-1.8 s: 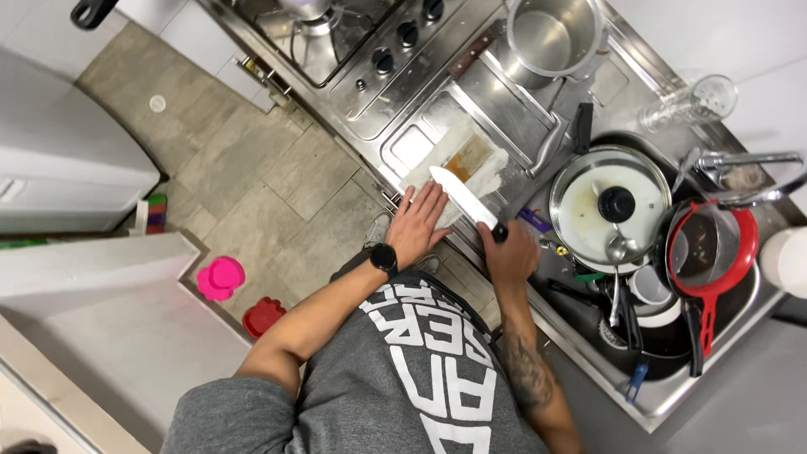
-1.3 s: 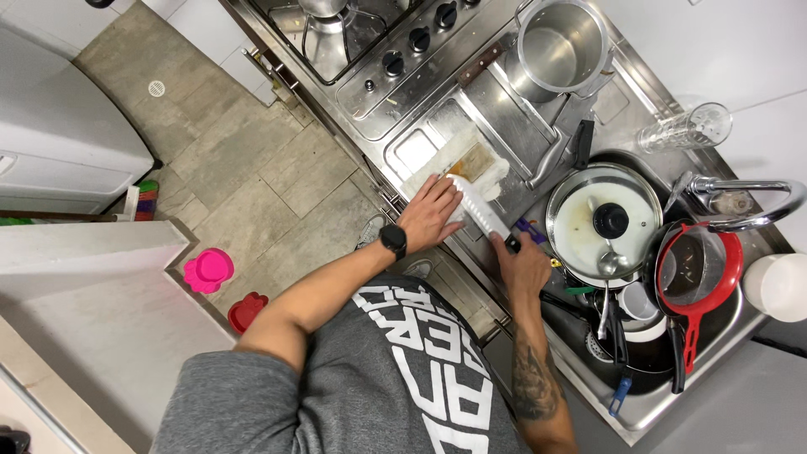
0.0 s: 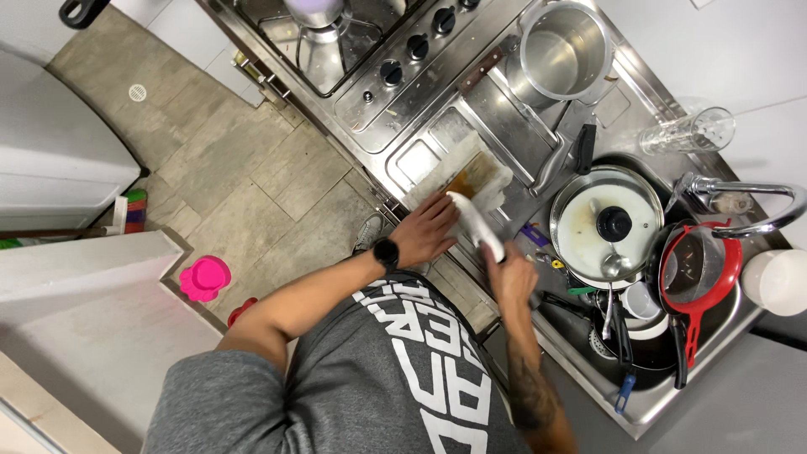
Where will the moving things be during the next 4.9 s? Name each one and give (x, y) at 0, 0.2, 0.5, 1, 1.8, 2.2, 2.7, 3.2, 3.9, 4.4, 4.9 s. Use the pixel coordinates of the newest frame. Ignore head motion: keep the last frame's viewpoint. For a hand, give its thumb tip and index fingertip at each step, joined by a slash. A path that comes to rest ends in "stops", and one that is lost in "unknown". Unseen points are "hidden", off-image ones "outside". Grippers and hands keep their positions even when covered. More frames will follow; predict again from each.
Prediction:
kitchen knife with black handle: (483, 232) (480, 233) (478, 206) (488, 199) (476, 223) (495, 207) (490, 217) (468, 226) (472, 219) (471, 205) (486, 194)
left hand: (461, 241)/(459, 213) (455, 241)/(456, 213) (458, 182)/(459, 165) (463, 181)/(457, 163) (450, 200)/(443, 183) (470, 183)/(461, 166) (464, 198)/(455, 179) (438, 206)/(429, 189) (441, 200)/(433, 183) (439, 186)/(430, 171) (457, 174)/(449, 157)
right hand: (480, 249)/(497, 259) (475, 245)/(492, 260) (471, 210)/(489, 226) (483, 205)/(507, 209) (467, 226)/(486, 234) (489, 206)/(507, 217) (484, 219)/(503, 227) (458, 225)/(480, 231) (462, 222)/(481, 227) (463, 210)/(486, 212) (479, 194)/(501, 203)

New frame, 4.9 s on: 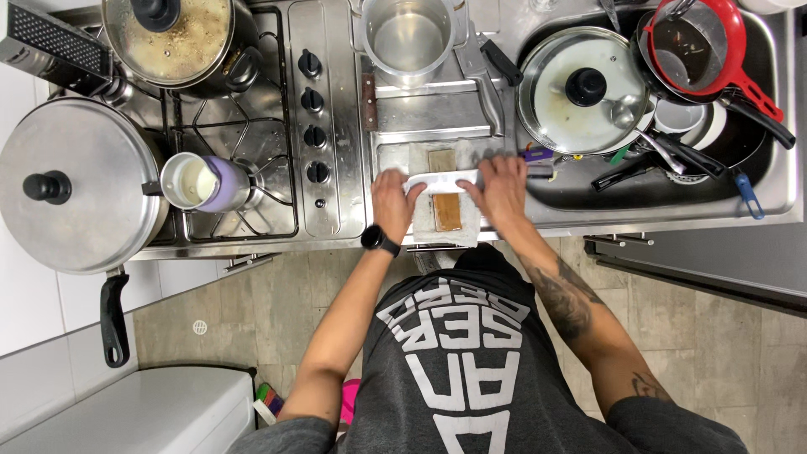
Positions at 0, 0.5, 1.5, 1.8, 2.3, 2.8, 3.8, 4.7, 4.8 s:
kitchen knife with black handle: (462, 179) (465, 184) (454, 204) (456, 187) (455, 211) (457, 192) (456, 178) (457, 183) (457, 162)
left hand: (427, 187)/(409, 182) (430, 191)/(411, 186) (419, 212)/(402, 208) (419, 196)/(402, 192) (418, 220)/(401, 217) (437, 204)/(415, 191) (440, 193)/(415, 179) (439, 196)/(418, 183) (438, 175)/(416, 163)
right hand: (455, 187)/(479, 174) (459, 189)/(481, 177) (449, 212)/(469, 198) (452, 193)/(473, 180) (450, 219)/(469, 203) (449, 202)/(469, 181) (448, 189)/(469, 171) (449, 195)/(470, 178) (448, 176)/(469, 156)

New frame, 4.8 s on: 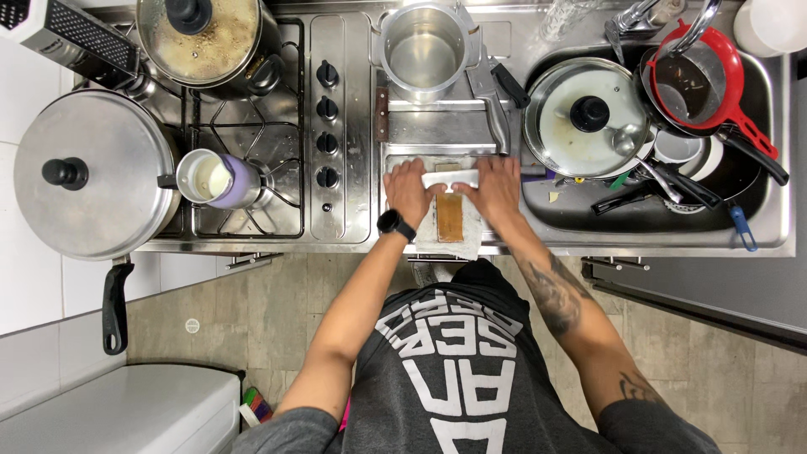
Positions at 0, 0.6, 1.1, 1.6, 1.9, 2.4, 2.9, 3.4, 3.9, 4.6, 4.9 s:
kitchen knife with black handle: (464, 178) (465, 225) (465, 191) (461, 194) (457, 195) (456, 189) (453, 222) (456, 195) (463, 186) (473, 217) (467, 211)
left hand: (445, 189)/(425, 175) (451, 235)/(429, 225) (445, 203)/(426, 189) (443, 206)/(422, 192) (436, 209)/(416, 196) (432, 199)/(412, 185) (429, 232)/(409, 216) (433, 209)/(415, 195) (441, 198)/(419, 183) (447, 227)/(424, 210) (426, 211)/(410, 207)
right hand: (455, 190)/(476, 173) (456, 237)/(479, 220) (456, 203)/(477, 188) (449, 207)/(470, 190) (462, 199)/(481, 184) (458, 195)/(480, 180) (453, 229)/(475, 214) (461, 208)/(481, 192) (467, 195)/(487, 180) (478, 225)/(498, 212) (472, 219)/(494, 205)

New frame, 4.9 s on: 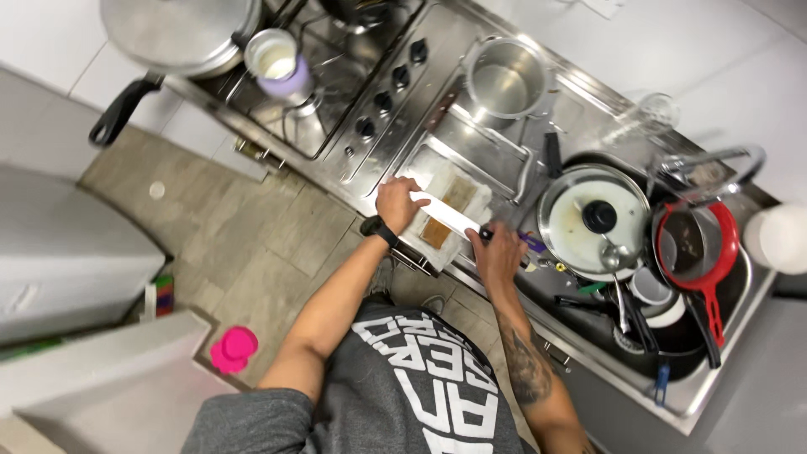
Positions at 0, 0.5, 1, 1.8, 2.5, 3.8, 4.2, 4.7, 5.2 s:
kitchen knife with black handle: (463, 223) (465, 215) (502, 252) (447, 244) (436, 236) (440, 244) (454, 215) (448, 230) (440, 247)
left hand: (430, 203)/(419, 192) (435, 197)/(412, 172) (473, 222)/(459, 187) (417, 225)/(412, 232) (412, 251)/(423, 223) (440, 266)/(442, 229) (452, 242)/(453, 206) (418, 238)/(422, 206) (407, 256)/(414, 224)
right hand: (463, 231)/(487, 232) (472, 223)/(496, 227) (510, 262)/(534, 271) (454, 263)/(464, 246) (442, 255)/(447, 237) (444, 257)/(446, 238) (460, 233)/(462, 213) (454, 245)/(456, 228) (449, 264)/(451, 247)

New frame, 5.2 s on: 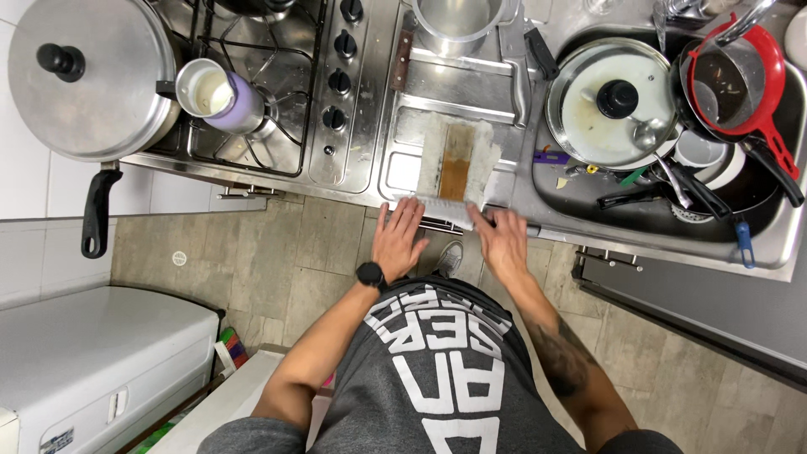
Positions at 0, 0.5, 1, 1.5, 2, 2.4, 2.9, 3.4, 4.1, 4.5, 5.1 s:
kitchen knife with black handle: (459, 216) (467, 216) (479, 208) (485, 190) (491, 187) (486, 203) (471, 206) (448, 208) (446, 181) (451, 202) (449, 200)
left hand: (430, 239)/(423, 205) (439, 235)/(434, 202) (453, 217)/(444, 185) (464, 202)/(452, 170) (468, 195)/(456, 165) (460, 220)/(452, 189) (443, 225)/(433, 193) (424, 225)/(407, 196) (429, 209)/(410, 184) (434, 224)/(413, 201) (431, 223)/(411, 197)
right hand: (475, 228)/(469, 210) (484, 235)/(479, 216) (491, 228)/(489, 208) (503, 210)/(498, 190) (501, 206)/(499, 184) (504, 225)/(500, 206) (483, 223)/(479, 204) (460, 218)/(452, 200) (464, 188)/(451, 172) (467, 208)/(454, 194) (468, 208)/(454, 193)

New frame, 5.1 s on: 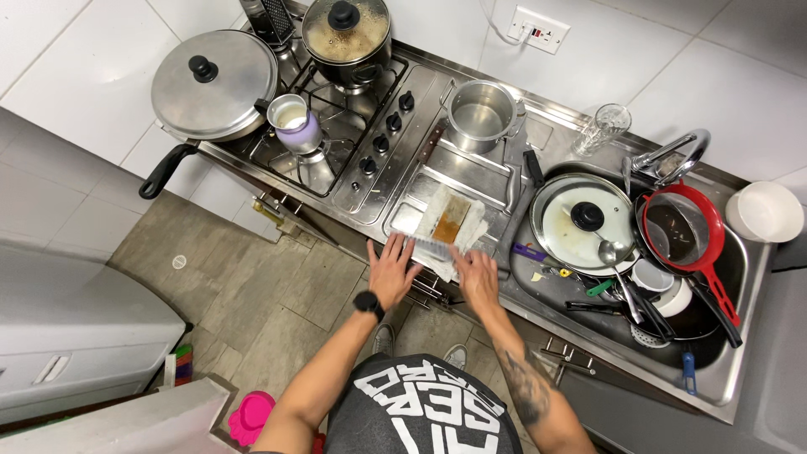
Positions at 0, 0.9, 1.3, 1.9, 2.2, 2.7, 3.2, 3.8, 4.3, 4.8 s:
kitchen knife with black handle: (443, 252) (448, 257) (454, 232) (469, 254) (472, 275) (491, 292) (587, 230) (615, 206) (651, 200) (605, 187)
left hand: (422, 264)/(413, 240) (423, 266)/(419, 241) (427, 241)/(425, 218) (447, 254)/(445, 232) (450, 276)/(453, 250) (464, 284)/(457, 271) (571, 224)/(573, 233) (598, 205)/(602, 210) (627, 200)/(636, 205) (559, 175)/(572, 181)
right hand: (456, 264)/(448, 249) (457, 275)/(454, 259) (461, 248)/(460, 233) (473, 275)/(475, 256) (479, 298)/(487, 274) (500, 329)/(504, 310) (641, 258)/(647, 251) (682, 178)/(675, 166) (699, 216)/(695, 229) (635, 206)/(634, 197)

